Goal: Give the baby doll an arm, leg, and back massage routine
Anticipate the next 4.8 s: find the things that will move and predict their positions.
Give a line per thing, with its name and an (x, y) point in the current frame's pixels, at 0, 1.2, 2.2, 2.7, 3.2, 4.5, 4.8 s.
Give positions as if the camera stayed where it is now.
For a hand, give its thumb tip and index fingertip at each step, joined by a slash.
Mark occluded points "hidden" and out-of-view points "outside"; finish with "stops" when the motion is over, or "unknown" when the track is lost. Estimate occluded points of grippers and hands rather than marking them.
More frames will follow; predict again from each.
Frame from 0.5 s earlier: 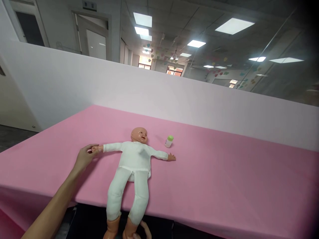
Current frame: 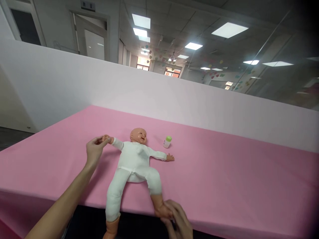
left hand: (110, 139)/(107, 137) (113, 136)/(109, 138) (106, 137)/(102, 141) (138, 146)/(135, 147) (105, 137)/(101, 141) (104, 138)/(101, 141) (127, 137)/(124, 137)
right hand: (165, 214)/(164, 206) (157, 208)/(151, 200) unknown

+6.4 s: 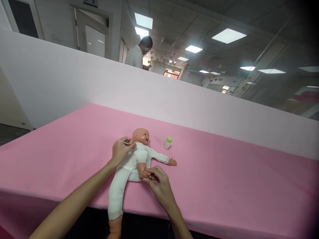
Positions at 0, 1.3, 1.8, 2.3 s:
left hand: (135, 144)/(133, 143) (133, 143)/(131, 143) (107, 137)/(103, 139) (104, 141)/(99, 145)

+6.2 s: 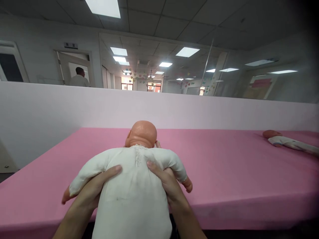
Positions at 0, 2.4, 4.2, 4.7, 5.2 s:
baby doll in white outfit: (135, 196) (131, 164) stops
right hand: (148, 159)/(151, 145) (141, 154)/(142, 160) (149, 141)/(152, 136) (124, 150)/(131, 138) (124, 153)/(132, 142)

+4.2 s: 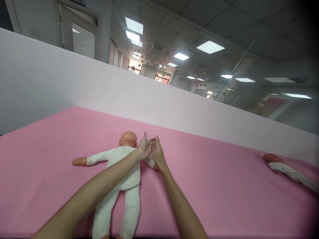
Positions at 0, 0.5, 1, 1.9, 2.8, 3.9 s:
left hand: (149, 134)/(157, 136) (129, 138)/(140, 136) (123, 144)/(141, 148) (120, 153)/(121, 156) (122, 157)/(122, 162) (119, 171)/(116, 177)
right hand: (152, 143)/(155, 137) (119, 152)/(131, 136) (120, 157)/(131, 141) (135, 155)/(131, 157) (130, 157)/(128, 163) (128, 170)/(128, 175)

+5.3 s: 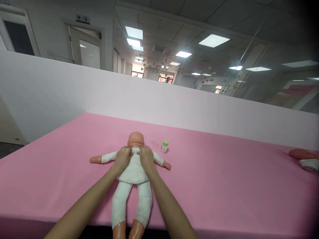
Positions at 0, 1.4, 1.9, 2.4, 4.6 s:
left hand: (130, 152)/(131, 154) (130, 164)/(132, 170) (129, 167)/(131, 173) (130, 168)/(131, 173) (128, 161)/(130, 166)
right hand: (139, 151)/(138, 151) (139, 163)/(137, 166) (140, 166)/(136, 167) (140, 168)/(137, 171) (140, 161)/(138, 162)

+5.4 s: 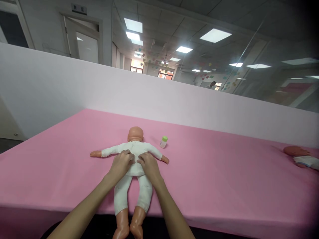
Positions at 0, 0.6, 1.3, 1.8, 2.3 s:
left hand: (131, 160)/(132, 163) (131, 163)/(133, 167) (131, 168)/(131, 172) (138, 138)/(130, 128) (142, 137)/(131, 126)

